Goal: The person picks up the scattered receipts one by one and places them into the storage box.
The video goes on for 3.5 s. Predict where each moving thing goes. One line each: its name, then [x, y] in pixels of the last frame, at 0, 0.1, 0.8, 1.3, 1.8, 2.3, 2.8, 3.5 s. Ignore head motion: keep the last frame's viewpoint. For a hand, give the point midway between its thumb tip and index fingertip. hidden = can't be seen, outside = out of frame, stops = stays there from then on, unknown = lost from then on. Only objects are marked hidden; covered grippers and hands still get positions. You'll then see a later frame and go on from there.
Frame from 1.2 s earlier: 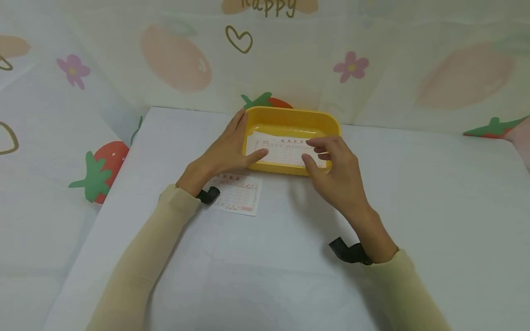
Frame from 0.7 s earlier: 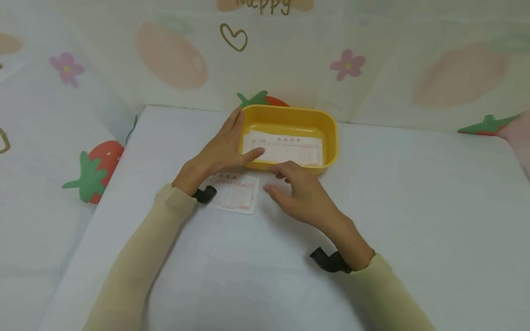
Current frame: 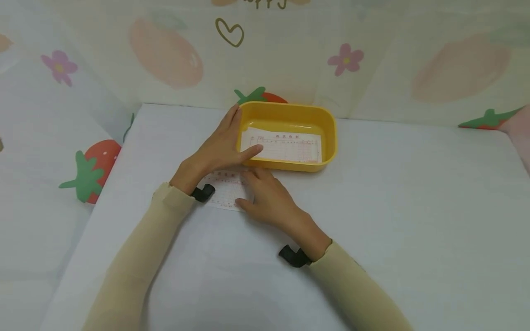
white paper receipt with red print: [224, 190] [224, 190] [224, 190] [224, 189] [223, 192] [230, 193] [254, 194] [282, 182]
right hand: [238, 187] [238, 187] [240, 190] [240, 190] [239, 189] [251, 189] [278, 188] [309, 171]

